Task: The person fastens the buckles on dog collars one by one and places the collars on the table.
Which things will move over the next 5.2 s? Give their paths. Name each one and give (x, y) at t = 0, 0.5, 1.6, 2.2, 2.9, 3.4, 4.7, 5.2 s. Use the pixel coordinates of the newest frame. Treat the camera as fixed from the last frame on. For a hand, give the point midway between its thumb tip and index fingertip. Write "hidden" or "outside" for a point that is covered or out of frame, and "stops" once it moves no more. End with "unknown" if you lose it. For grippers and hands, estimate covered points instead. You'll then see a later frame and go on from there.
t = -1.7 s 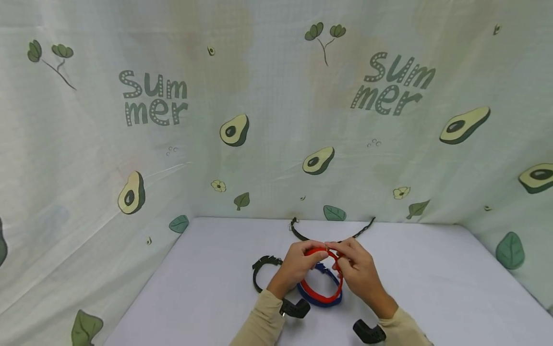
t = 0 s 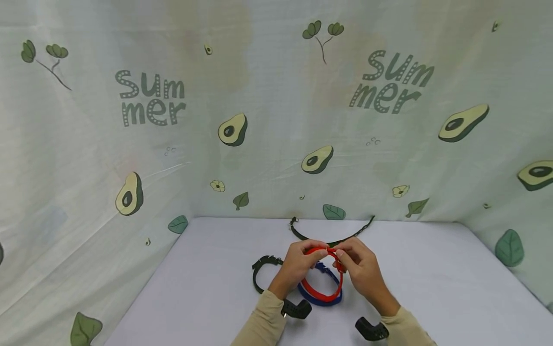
red dog collar: (322, 274) (322, 273) (323, 273) (322, 275) (325, 281) (326, 282) (333, 281) (347, 279)
left hand: (331, 253) (330, 251) (328, 250) (323, 251) (322, 257) (321, 257) (325, 259) (338, 262)
right hand: (339, 254) (337, 254) (337, 252) (332, 259) (333, 260) (332, 260) (345, 265) (358, 261)

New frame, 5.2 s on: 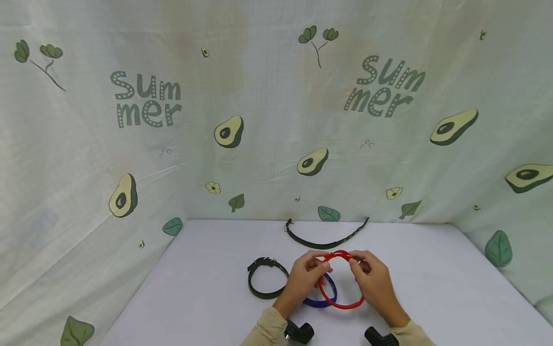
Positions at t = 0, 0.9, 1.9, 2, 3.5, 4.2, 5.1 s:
red dog collar: (341, 280) (353, 280) (368, 279) (368, 279) (371, 285) stops
left hand: (333, 263) (339, 267) (356, 280) (357, 282) (360, 293) (357, 292) (353, 287)
right hand: (352, 262) (363, 261) (381, 269) (383, 269) (386, 276) stops

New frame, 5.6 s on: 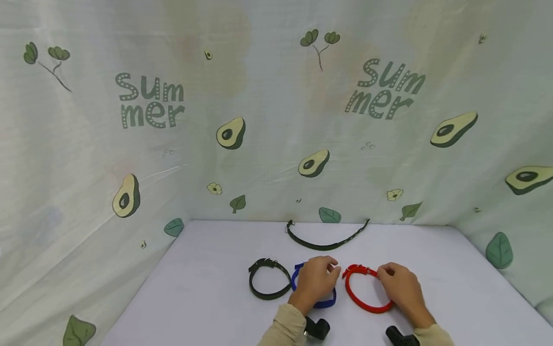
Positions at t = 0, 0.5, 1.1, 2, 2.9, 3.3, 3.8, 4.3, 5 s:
left hand: (342, 271) (321, 261) (311, 256) (308, 244) (306, 248) (306, 249) (306, 250) (304, 253) (304, 248)
right hand: (385, 275) (379, 259) (371, 243) (364, 247) (366, 248) (363, 242) (356, 246) stops

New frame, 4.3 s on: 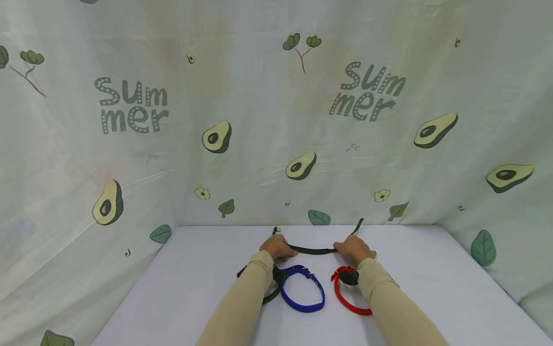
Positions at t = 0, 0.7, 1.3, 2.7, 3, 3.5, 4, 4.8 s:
dark green dog collar: (317, 252) (316, 253) (314, 258) (314, 276) stops
left hand: (293, 256) (293, 250) (290, 237) (285, 236) (285, 240) (294, 238) (297, 238) (301, 240)
right hand: (346, 251) (347, 249) (345, 239) (346, 241) (347, 243) (338, 250) (334, 250) (328, 254)

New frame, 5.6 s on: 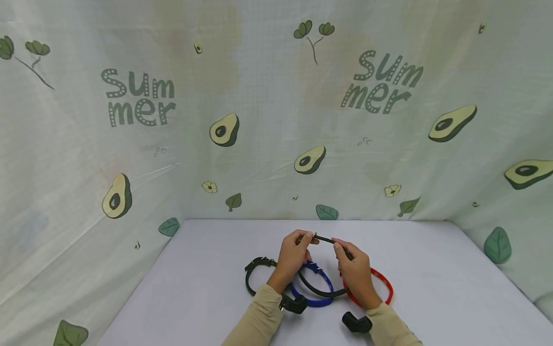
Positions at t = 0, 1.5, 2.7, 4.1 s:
left hand: (317, 237) (328, 245) (310, 236) (331, 251)

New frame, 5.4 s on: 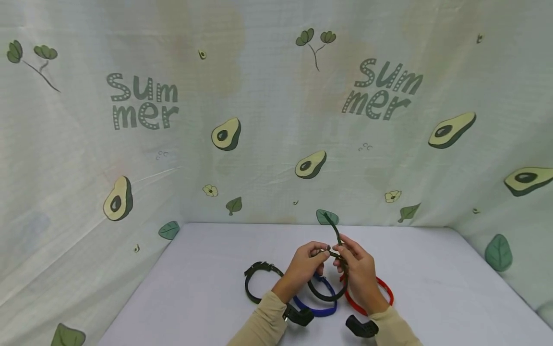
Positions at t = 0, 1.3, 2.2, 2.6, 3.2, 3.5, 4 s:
left hand: (334, 255) (332, 253) (332, 250) (333, 250) (333, 250) (329, 248) (322, 244)
right hand: (343, 243) (344, 248) (350, 249) (348, 250) (339, 252) (334, 252) (332, 250)

